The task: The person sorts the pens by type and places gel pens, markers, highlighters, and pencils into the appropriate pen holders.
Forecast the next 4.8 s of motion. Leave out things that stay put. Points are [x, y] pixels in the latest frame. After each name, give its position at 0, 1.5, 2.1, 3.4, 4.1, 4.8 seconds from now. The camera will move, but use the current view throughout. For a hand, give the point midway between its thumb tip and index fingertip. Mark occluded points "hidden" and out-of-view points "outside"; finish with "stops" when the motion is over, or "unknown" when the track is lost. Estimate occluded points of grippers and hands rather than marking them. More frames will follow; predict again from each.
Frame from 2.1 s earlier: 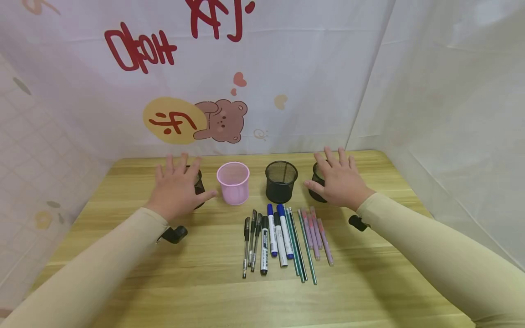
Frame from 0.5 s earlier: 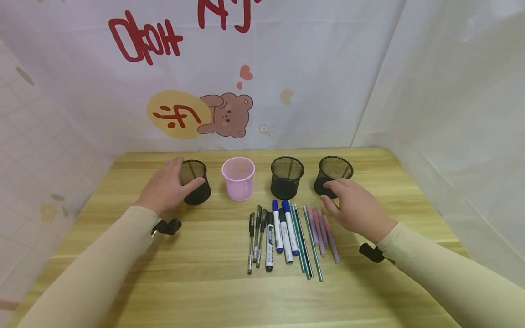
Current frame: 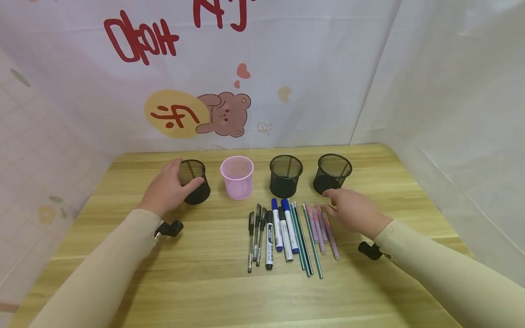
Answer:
pink-purple highlighter pen: [331, 236] [349, 240] [342, 225] [305, 197] [271, 188] [248, 168]
right hand: [325, 203] [327, 218] [326, 204] [303, 181] [276, 172] [256, 155]

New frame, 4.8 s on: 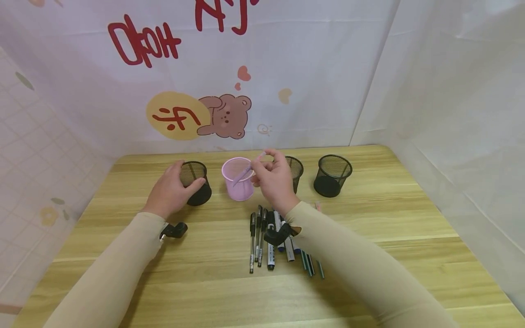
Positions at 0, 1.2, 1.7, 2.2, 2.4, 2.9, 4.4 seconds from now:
pink-purple highlighter pen: [249, 169] [221, 164] [216, 166] [210, 169] [208, 170] [199, 175] [199, 175]
right hand: [257, 156] [233, 152] [228, 156] [219, 159] [217, 162] [216, 167] [261, 188]

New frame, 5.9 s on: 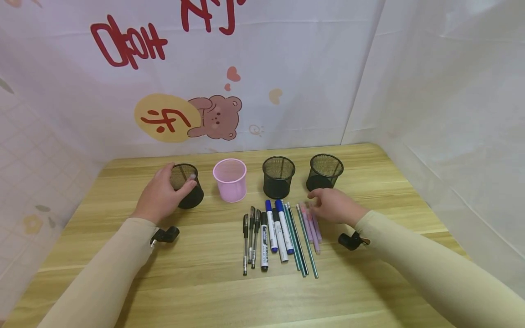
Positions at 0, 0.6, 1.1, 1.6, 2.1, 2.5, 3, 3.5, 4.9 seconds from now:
pink-purple highlighter pen: [317, 228] [316, 225] [323, 226] [326, 229] [322, 220] [311, 209] [295, 200] [277, 189] [226, 164]
right hand: [311, 205] [312, 209] [317, 208] [319, 210] [315, 199] [308, 192] [297, 182] [283, 174] [238, 153]

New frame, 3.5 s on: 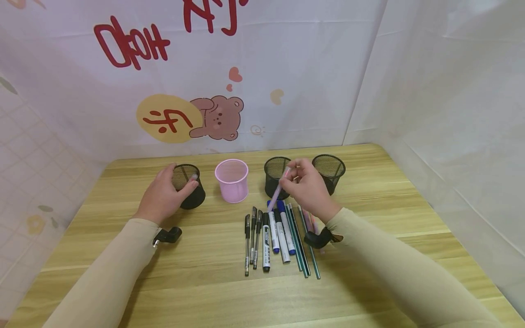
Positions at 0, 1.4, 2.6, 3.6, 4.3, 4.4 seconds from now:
pink-purple highlighter pen: [279, 189] [228, 164] [207, 166] [202, 173] [183, 176] [183, 176]
right hand: [285, 174] [240, 153] [219, 156] [211, 165] [211, 169] [212, 169]

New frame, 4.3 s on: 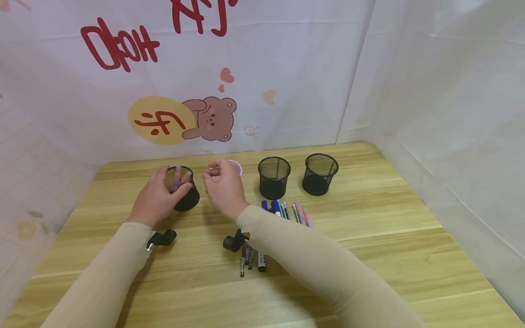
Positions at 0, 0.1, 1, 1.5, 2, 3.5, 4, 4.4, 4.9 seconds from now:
pink-purple highlighter pen: [308, 218] [308, 218] [308, 218] [308, 218] [308, 218] [315, 232] [319, 229] [317, 225] [311, 213]
right hand: [204, 170] [205, 171] [238, 197] [275, 199] [303, 206] [312, 215] [311, 213] [309, 207] [305, 196]

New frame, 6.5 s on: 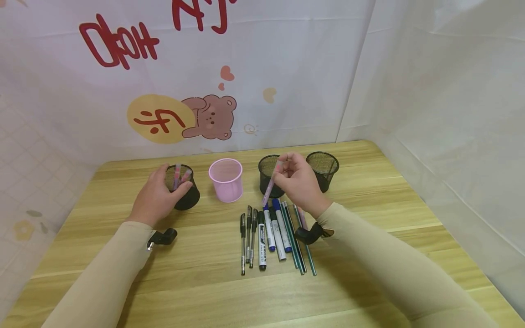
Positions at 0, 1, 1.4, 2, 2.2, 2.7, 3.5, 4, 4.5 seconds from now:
pink-purple highlighter pen: [272, 184] [241, 171] [233, 166] [216, 166] [207, 168] [202, 170] [198, 174] [187, 178] [187, 178]
right hand: [277, 168] [253, 156] [245, 154] [230, 157] [224, 158] [216, 161] [208, 165] [206, 168] [205, 170]

